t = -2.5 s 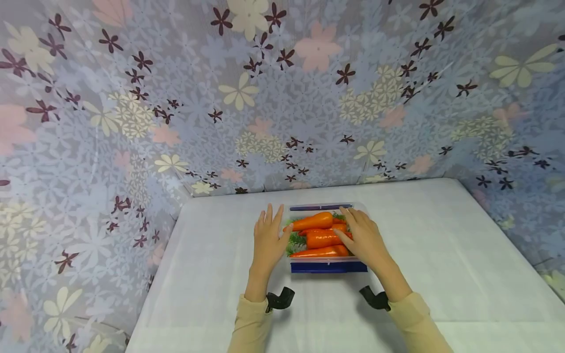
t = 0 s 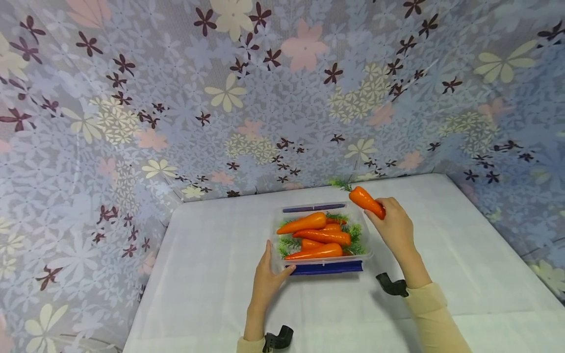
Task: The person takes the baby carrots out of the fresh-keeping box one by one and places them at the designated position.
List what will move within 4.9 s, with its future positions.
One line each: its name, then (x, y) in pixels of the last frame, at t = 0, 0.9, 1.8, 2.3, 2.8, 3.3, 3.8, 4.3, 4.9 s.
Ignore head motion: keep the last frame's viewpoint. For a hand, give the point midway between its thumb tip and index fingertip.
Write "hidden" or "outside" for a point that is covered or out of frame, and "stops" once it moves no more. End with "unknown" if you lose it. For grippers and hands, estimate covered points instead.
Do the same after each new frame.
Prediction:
orange carrot with green top: (369, 204) (382, 233) (383, 240) (383, 240) (385, 239) (391, 228) (393, 235) (394, 243) (394, 243)
right hand: (376, 207) (390, 236) (389, 243) (389, 242) (392, 232) (388, 217) (366, 211) (343, 215) (334, 228)

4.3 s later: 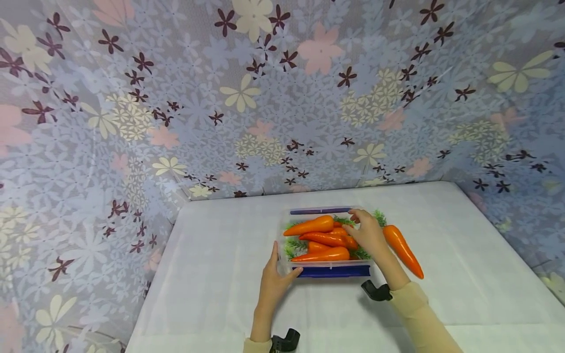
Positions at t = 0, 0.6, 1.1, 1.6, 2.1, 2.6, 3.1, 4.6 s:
orange carrot with green top: (330, 239) (330, 239) (330, 239) (329, 238) (330, 228) (332, 219) (347, 211) (398, 210)
right hand: (352, 218) (341, 232) (339, 238) (338, 240) (335, 230) (336, 221) (351, 213) (402, 212)

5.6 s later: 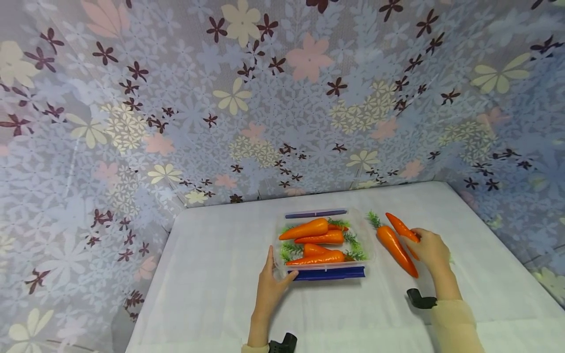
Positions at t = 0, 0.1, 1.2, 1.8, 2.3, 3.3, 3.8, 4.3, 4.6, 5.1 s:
orange carrot with green top: (406, 231) (407, 236) (413, 249) (414, 246) (416, 255) stops
right hand: (412, 234) (413, 239) (416, 246) (417, 242) (404, 226) (355, 226) (339, 235) (331, 246) (330, 251) (331, 257)

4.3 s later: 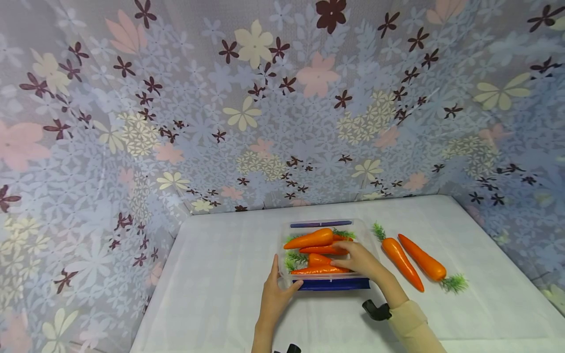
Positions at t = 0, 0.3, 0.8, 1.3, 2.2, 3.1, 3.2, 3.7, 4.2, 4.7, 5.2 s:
orange carrot with green top: (323, 269) (323, 269) (323, 268) (324, 267) (328, 245) (372, 222) (379, 221) (405, 224) (426, 235) (435, 244) (437, 273)
left hand: (296, 265) (295, 265) (295, 265) (295, 266) (295, 266) (295, 264) (295, 264) (293, 260) (293, 260) (298, 266) (291, 277)
right hand: (337, 253) (335, 258) (337, 264) (338, 267) (341, 245) (386, 226) (392, 225) (421, 229) (441, 241) (449, 249) (454, 276)

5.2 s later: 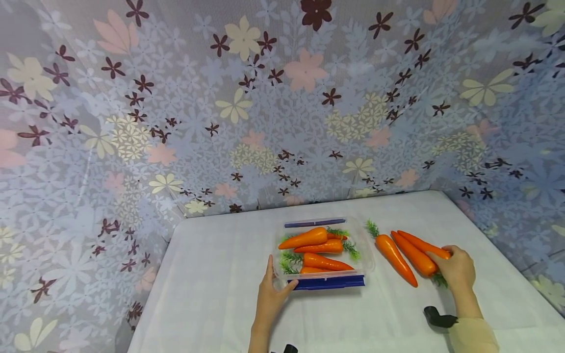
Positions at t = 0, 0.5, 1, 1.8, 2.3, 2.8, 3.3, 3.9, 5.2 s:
right hand: (442, 250) (442, 251) (442, 246) (408, 221) (375, 212) (343, 218) (324, 223) (322, 231) (321, 236)

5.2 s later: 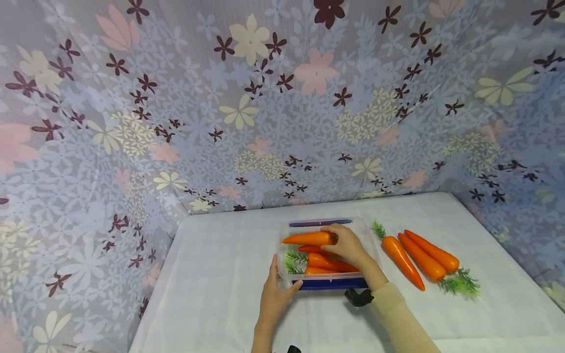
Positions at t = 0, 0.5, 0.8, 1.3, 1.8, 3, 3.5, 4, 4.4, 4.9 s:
orange carrot with green top: (312, 238) (318, 231) (333, 221) (372, 212) (419, 214) (454, 245) stops
right hand: (326, 237) (335, 232) (350, 224) (388, 217) (435, 220) (469, 251) (471, 250) (448, 231) (383, 224) (348, 234)

